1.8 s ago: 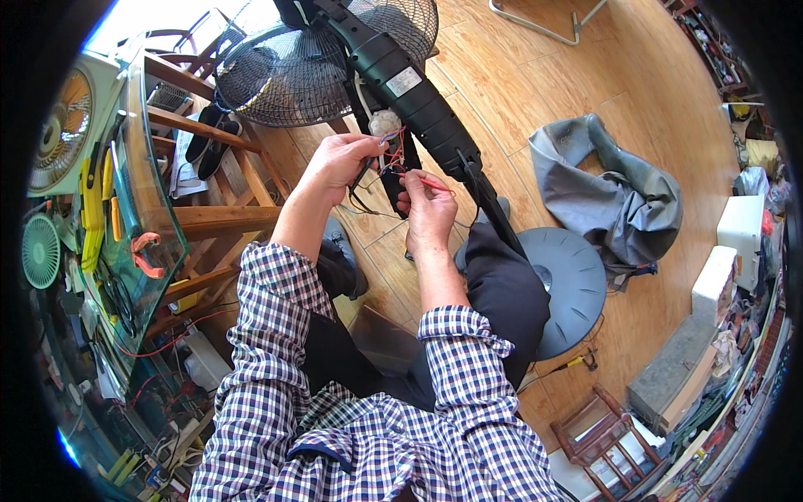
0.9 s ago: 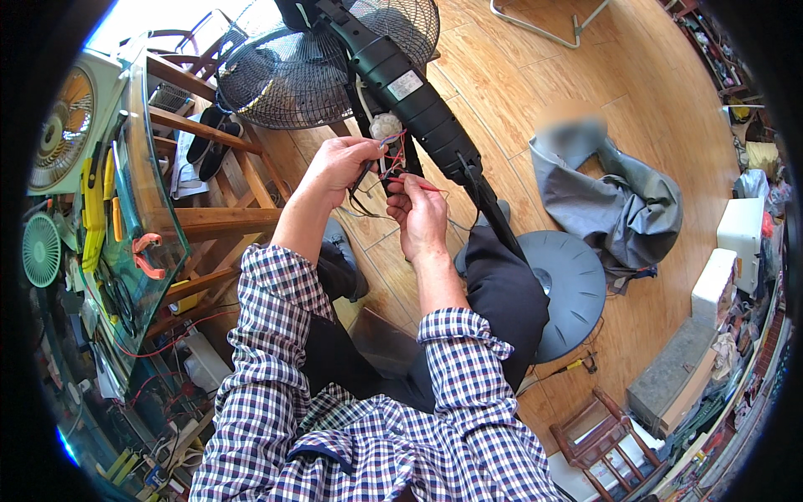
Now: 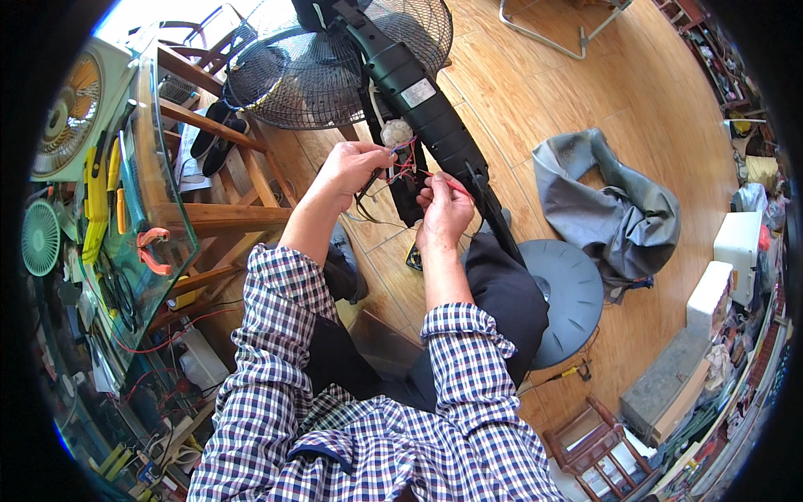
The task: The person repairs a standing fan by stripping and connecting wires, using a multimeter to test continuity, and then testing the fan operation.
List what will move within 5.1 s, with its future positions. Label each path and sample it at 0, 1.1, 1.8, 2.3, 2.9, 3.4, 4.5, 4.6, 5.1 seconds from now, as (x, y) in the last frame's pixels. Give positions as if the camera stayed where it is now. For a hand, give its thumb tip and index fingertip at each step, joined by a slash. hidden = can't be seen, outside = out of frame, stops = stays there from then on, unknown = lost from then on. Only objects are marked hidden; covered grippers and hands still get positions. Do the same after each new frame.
black multimeter probe: (369, 182) (371, 186) (370, 188) (388, 183) hidden hidden hidden (380, 197) (372, 193)
left hand: (391, 155)/(394, 158) (392, 160)/(394, 161) (396, 160)/(399, 161) (400, 161)/(403, 161) (408, 162)/(410, 164) (400, 166)/(406, 165) (399, 165)/(402, 166) (401, 165)/(404, 165) (393, 162)/(397, 161)

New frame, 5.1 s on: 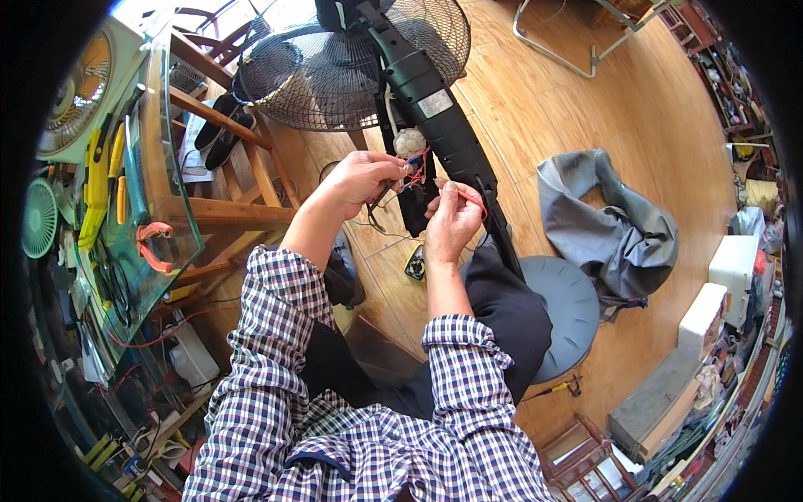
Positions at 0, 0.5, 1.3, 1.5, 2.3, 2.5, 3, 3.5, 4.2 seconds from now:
red multimeter probe: (468, 196) (443, 194) (429, 198) (431, 201) (431, 203) (431, 204) (432, 203) (439, 202) (449, 202)
black multimeter probe: (380, 197) (381, 194) (389, 198) (390, 201) (392, 206) (391, 208) (394, 207) (394, 207) (382, 193)
right hand: (452, 180)/(449, 183) (419, 184)/(417, 185) (403, 191)/(403, 194) (400, 191)/(405, 193) stops

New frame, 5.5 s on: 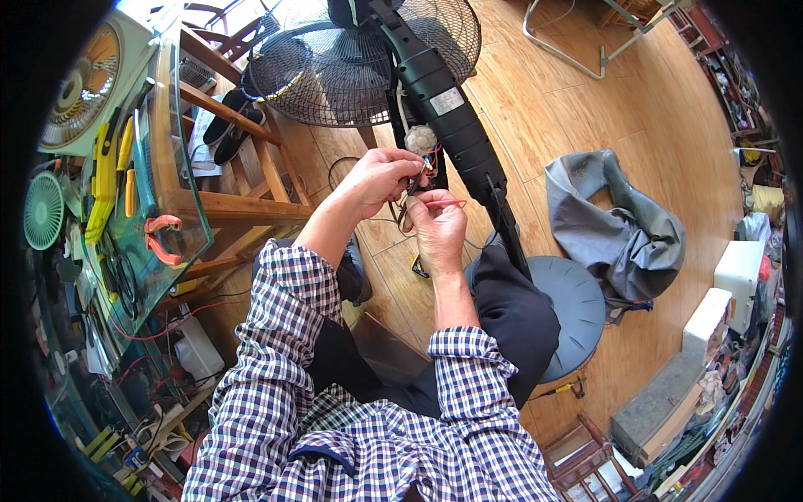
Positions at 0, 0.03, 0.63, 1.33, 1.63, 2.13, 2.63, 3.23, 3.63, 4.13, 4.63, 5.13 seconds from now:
red multimeter probe: (442, 203) (441, 203) (445, 201) (466, 187) (465, 184) (469, 182) (471, 183) (470, 183) (468, 182) (468, 182) (469, 180) (469, 188)
black multimeter probe: (405, 203) (405, 203) (407, 203) (398, 181) (401, 184) hidden hidden hidden hidden hidden hidden (399, 185)
left hand: (419, 162)/(424, 165) (419, 162)/(424, 165) (423, 162)/(425, 167) (409, 157)/(409, 167) (413, 160)/(414, 170) (416, 159)/(418, 172) (418, 160)/(418, 172) (419, 160)/(418, 171) (418, 160)/(418, 170) (418, 158)/(419, 171) (416, 160)/(418, 173) (406, 156)/(406, 164)
right hand: (409, 198)/(417, 200) (409, 198)/(417, 200) (411, 194)/(418, 197) (448, 174)/(448, 171) stops

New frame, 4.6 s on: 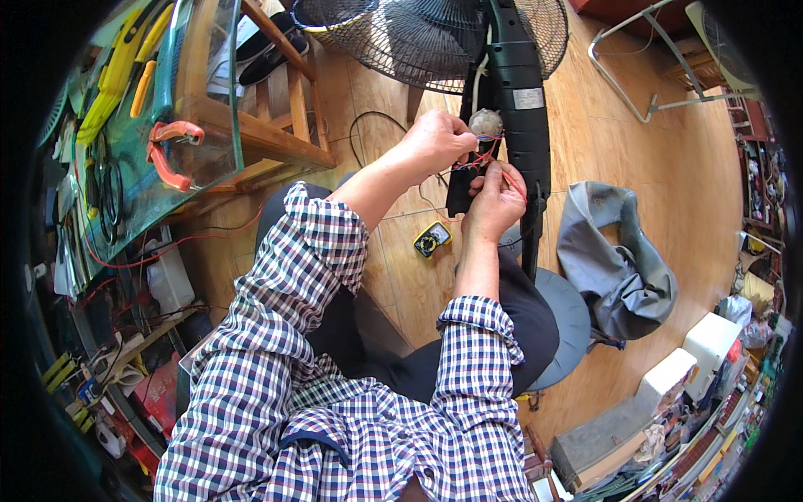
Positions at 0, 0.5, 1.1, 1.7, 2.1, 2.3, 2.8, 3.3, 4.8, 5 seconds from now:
red multimeter probe: (512, 177) (510, 185) (500, 189) (498, 197) (499, 195) (501, 195) (502, 200) (506, 196) (488, 196) (508, 195)
black multimeter probe: hidden (443, 160) hidden hidden hidden hidden hidden hidden (461, 177) (445, 171)
left hand: (472, 141)/(469, 154) (461, 134)/(456, 141) (456, 132)/(453, 138) (457, 131)/(452, 139) (457, 131)/(452, 139) (460, 132)/(456, 140) (463, 133)/(457, 142) (467, 136)/(463, 142) (481, 160)/(476, 165) (466, 152)/(462, 158)
right hand: (496, 160)/(492, 161) (497, 165)/(494, 164) (487, 166)/(483, 165) (489, 177)/(483, 173) (489, 177)/(484, 174) (489, 176)/(483, 173) (490, 183)/(486, 180) (492, 182)/(489, 179) (471, 192)/(462, 203) (500, 197)/(496, 207)

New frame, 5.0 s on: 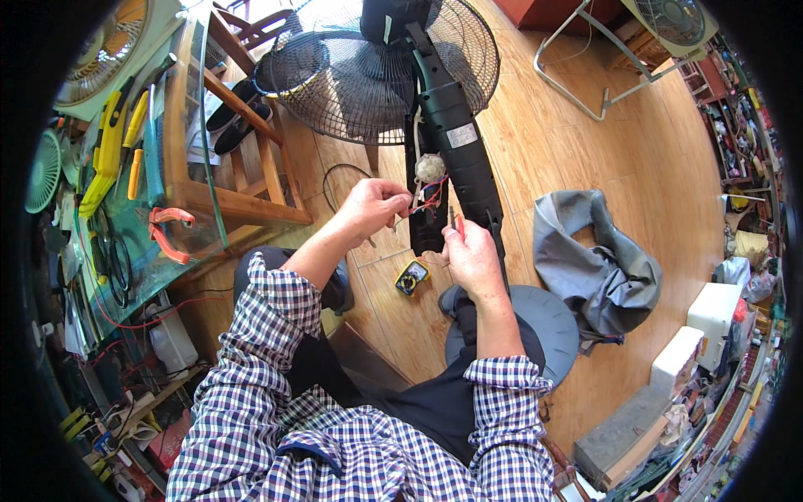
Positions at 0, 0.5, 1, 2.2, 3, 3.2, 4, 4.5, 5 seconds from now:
red multimeter probe: (459, 226) (483, 217) (460, 215) (478, 209) (473, 210) (471, 212) (462, 212) stops
black multimeter probe: (397, 216) (412, 215) (408, 227) (411, 210) (385, 199) (384, 199) (381, 195) (385, 199) (387, 200)
left hand: (411, 196)/(411, 200) (414, 219)/(417, 219) (415, 228)/(421, 223) (417, 204)/(411, 208) (415, 205)/(401, 186) (412, 205)/(402, 183) (396, 202)/(397, 185) (396, 207)/(404, 199) (398, 208)/(408, 199)
right hand: (452, 230)/(450, 239) (475, 219)/(475, 224) (438, 216)/(439, 220) (468, 205)/(467, 213) (461, 211)/(460, 216) (459, 212)/(458, 215) (447, 213)/(449, 216) (452, 206)/(454, 209) (448, 205)/(449, 207)

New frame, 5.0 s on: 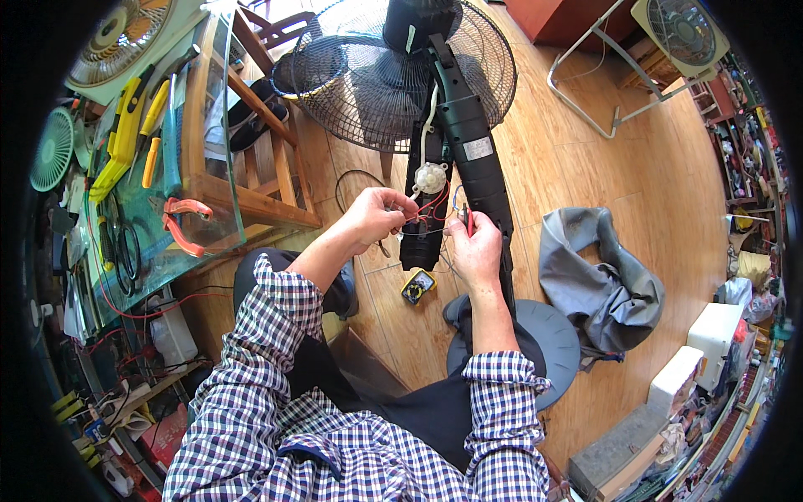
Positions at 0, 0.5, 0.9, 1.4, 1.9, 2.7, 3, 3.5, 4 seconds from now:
right hand: (454, 219)/(455, 221) (445, 227)/(449, 233) (444, 233)/(450, 235) (447, 228)/(450, 227) (453, 225)/(459, 224) (447, 228)/(450, 228) (448, 227)/(450, 228) (455, 224)/(459, 231) (477, 216)/(471, 230)

